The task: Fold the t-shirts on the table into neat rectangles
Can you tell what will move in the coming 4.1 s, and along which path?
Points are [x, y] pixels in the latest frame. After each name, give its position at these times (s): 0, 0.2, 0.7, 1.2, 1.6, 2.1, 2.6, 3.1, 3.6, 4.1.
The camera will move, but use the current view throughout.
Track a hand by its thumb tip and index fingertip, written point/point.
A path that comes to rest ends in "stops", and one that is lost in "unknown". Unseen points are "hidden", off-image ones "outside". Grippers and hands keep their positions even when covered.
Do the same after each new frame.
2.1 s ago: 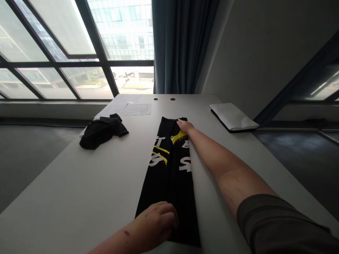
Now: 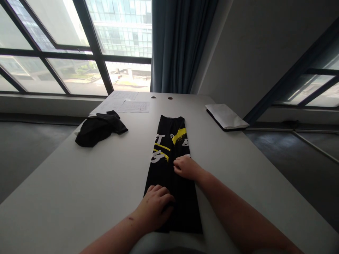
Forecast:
left hand: [170, 209]/[175, 205] [174, 217]/[180, 206] [169, 205]/[176, 199] [170, 202]/[176, 198] [171, 206]/[178, 198] [165, 194]/[169, 180] [169, 201]/[170, 183] [168, 199]/[168, 177] [167, 197]/[168, 177] [167, 202]/[169, 180]
right hand: [175, 167]/[178, 170] [174, 168]/[178, 170] [183, 205]/[186, 200] [201, 231]/[202, 233] [196, 218]/[199, 222] [166, 134]/[167, 130] [164, 124]/[165, 120] [165, 127]/[167, 120] [167, 145]/[168, 137] [171, 166]/[168, 150]

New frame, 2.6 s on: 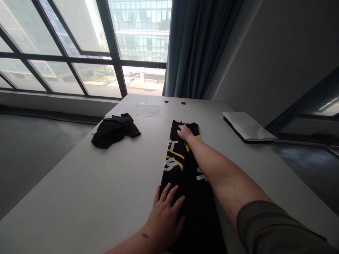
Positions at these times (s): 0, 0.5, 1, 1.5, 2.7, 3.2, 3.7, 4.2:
black t-shirt with yellow and white print: [188, 175] [188, 175] [187, 176] [188, 176] [191, 179] [194, 174] [188, 159] [189, 159]
left hand: [184, 219]/[186, 198] [183, 216]/[183, 190] [181, 213]/[183, 190] [181, 219]/[184, 194] [162, 200]/[176, 192] [172, 204]/[173, 203] [171, 162]/[167, 161] [167, 159]/[165, 155]
right hand: [178, 130]/[179, 126] [179, 134]/[182, 126] [181, 154]/[182, 145] [186, 177]/[183, 160] [218, 231]/[204, 216] [222, 226]/[214, 222] [204, 168]/[203, 165] [207, 168]/[209, 168]

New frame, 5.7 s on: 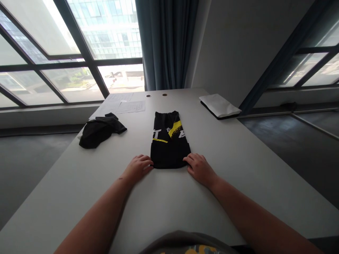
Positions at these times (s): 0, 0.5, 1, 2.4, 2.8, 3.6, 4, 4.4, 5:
black t-shirt with yellow and white print: [169, 141] [176, 166] [176, 168] [178, 173] stops
left hand: [152, 166]/[153, 166] [161, 187]/[160, 189] [158, 136]/[157, 130] [155, 159]/[160, 158] [158, 152]/[160, 151] [161, 154]/[159, 141] [159, 150]/[155, 139] [153, 163]/[154, 158] [153, 195]/[164, 190]
right hand: [189, 165]/[183, 162] [201, 180]/[197, 179] [179, 133]/[177, 129] [193, 153]/[186, 153] [193, 146]/[186, 147] [182, 150]/[183, 139] [181, 148]/[184, 137] [194, 166]/[188, 158] [209, 187]/[196, 183]

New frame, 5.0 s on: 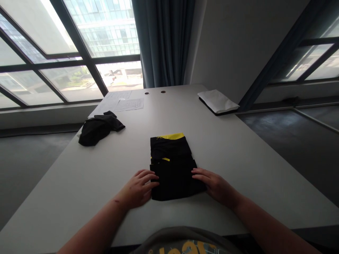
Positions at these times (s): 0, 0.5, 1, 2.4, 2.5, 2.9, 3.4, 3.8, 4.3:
black t-shirt with yellow and white print: [174, 167] [173, 168] [171, 161] [169, 158] [169, 157] [167, 149] [170, 148] stops
left hand: [150, 190]/[160, 185] [150, 179]/[157, 181] [148, 160]/[150, 163] [166, 155]/[166, 145] [166, 154]/[166, 144] [163, 142]/[164, 135] [161, 142]/[162, 136] [164, 142]/[165, 135] [172, 150]/[173, 142]
right hand: [204, 182]/[191, 177] [202, 177]/[192, 176] [187, 150]/[186, 149] [172, 158]/[170, 146] [172, 155]/[170, 144] [172, 142]/[172, 135] [180, 137]/[177, 134] stops

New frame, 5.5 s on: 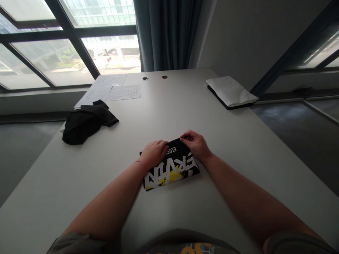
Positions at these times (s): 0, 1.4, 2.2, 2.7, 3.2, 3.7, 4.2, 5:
black t-shirt with yellow and white print: [171, 164] [176, 158] [206, 77] [231, 92] stops
black Nike t-shirt: [88, 123] [88, 123] [88, 123] [88, 123] [88, 123] [88, 123] [86, 123] [126, 132]
left hand: [168, 146]/[169, 145] [162, 141]/[159, 147] [160, 141]/[158, 146] [160, 142]/[158, 146] [160, 141]/[157, 146] [147, 134]/[147, 135] [115, 127]/[109, 121] [159, 159]/[168, 151]
right hand: [180, 139]/[182, 138] [187, 145]/[180, 141] [218, 60]/[215, 49] [236, 98]/[244, 91] [237, 103]/[234, 101] [214, 119]/[212, 118] [174, 147]/[169, 142] [176, 140]/[171, 135]

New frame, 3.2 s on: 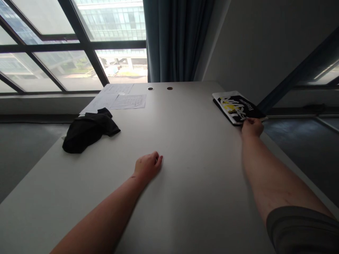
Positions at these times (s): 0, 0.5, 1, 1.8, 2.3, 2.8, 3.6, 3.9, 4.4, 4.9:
black Nike t-shirt: [89, 131] [89, 131] [87, 131] [125, 147] [130, 143] [155, 140] [165, 135] [169, 136] stops
left hand: [161, 157]/[157, 161] [147, 147]/[148, 148] [115, 137]/[110, 130] [158, 178]/[168, 170] [135, 160]/[135, 147] [142, 160]/[140, 146] [144, 162]/[148, 150] [144, 161]/[147, 153] [145, 162]/[148, 160] [146, 162]/[150, 162]
right hand: [245, 121]/[241, 119] [219, 136]/[217, 135] [175, 165]/[170, 158] [177, 158]/[172, 152] [172, 166]/[170, 166] [215, 137]/[215, 136] [201, 141]/[200, 140] [226, 140]/[230, 135] [187, 154]/[182, 151] [175, 156]/[171, 147]

